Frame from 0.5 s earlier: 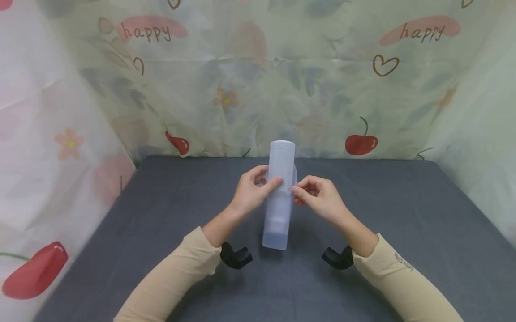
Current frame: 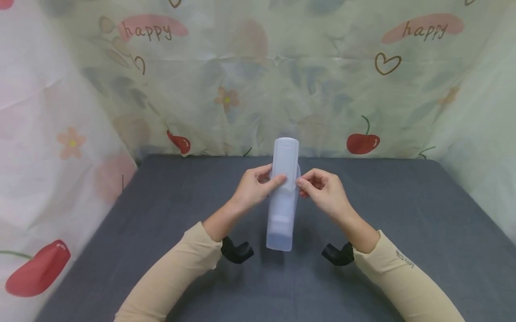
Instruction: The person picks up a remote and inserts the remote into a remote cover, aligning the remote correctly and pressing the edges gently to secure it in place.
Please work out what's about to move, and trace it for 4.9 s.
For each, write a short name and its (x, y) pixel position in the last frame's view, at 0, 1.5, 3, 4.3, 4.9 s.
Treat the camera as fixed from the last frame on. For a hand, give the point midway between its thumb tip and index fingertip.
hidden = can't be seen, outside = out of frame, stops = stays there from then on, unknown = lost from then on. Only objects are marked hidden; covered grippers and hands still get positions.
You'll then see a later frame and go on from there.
white remote control: (284, 185) (292, 186) (292, 178) (285, 204) (283, 206)
translucent remote cover: (282, 205) (287, 202) (287, 187) (285, 199) (283, 200)
left hand: (283, 170) (278, 181) (271, 179) (283, 190) (281, 187)
right hand: (296, 182) (297, 161) (300, 162) (296, 184) (293, 186)

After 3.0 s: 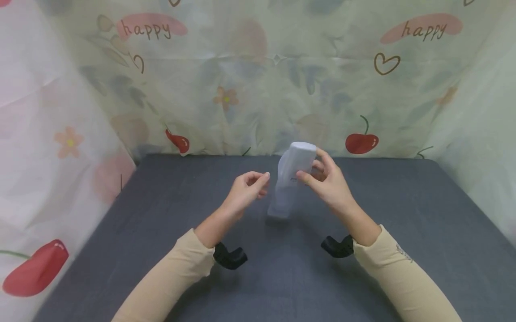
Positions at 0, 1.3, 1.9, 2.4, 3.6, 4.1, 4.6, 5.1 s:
white remote control: (292, 177) (285, 203) (282, 205) (280, 205) (284, 197) stops
translucent remote cover: (286, 187) (285, 198) (282, 200) (280, 201) (284, 193) stops
left hand: (270, 178) (282, 190) (281, 187) (278, 185) (273, 175) (271, 180) (269, 185) (268, 189)
right hand: (299, 162) (295, 184) (292, 186) (289, 191) (290, 190) (288, 194) (290, 192) (289, 189)

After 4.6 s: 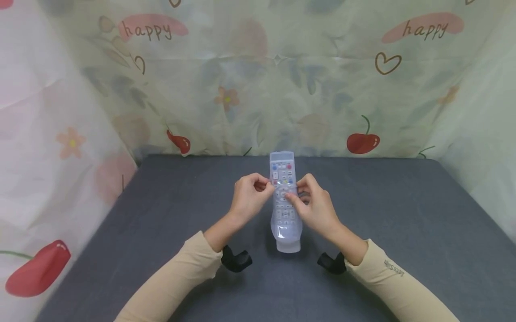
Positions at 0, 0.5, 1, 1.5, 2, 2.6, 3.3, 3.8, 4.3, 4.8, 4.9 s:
left hand: (270, 185) (269, 190) (269, 176) (276, 175) (280, 177) (281, 175) (279, 169) (276, 171) (274, 178) (273, 186) (272, 188)
right hand: (290, 192) (290, 189) (292, 186) (287, 190) (291, 181) (297, 189) (286, 188) (293, 186) stops

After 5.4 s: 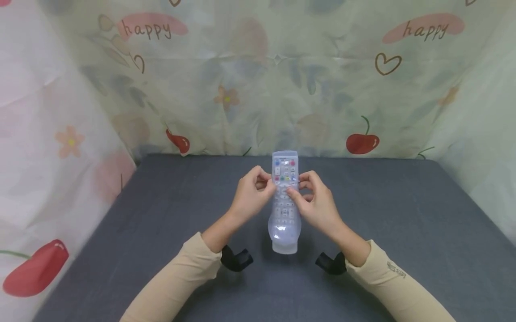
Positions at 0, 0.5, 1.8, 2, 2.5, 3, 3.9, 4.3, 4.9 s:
left hand: (271, 181) (278, 175) (277, 173) (276, 171) (272, 168) (273, 165) (271, 175) (270, 181) (275, 176)

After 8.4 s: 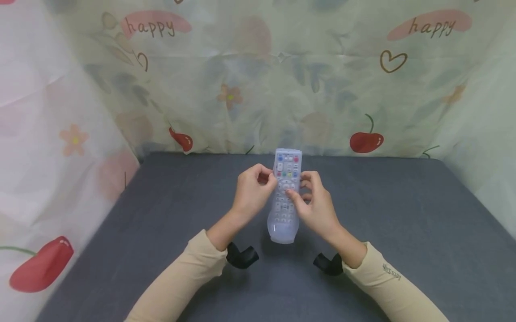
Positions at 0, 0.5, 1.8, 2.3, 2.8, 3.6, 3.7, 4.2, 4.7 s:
left hand: (272, 176) (272, 178) (282, 170) (279, 168) (277, 166) (277, 167) (277, 169) (276, 170) (276, 173)

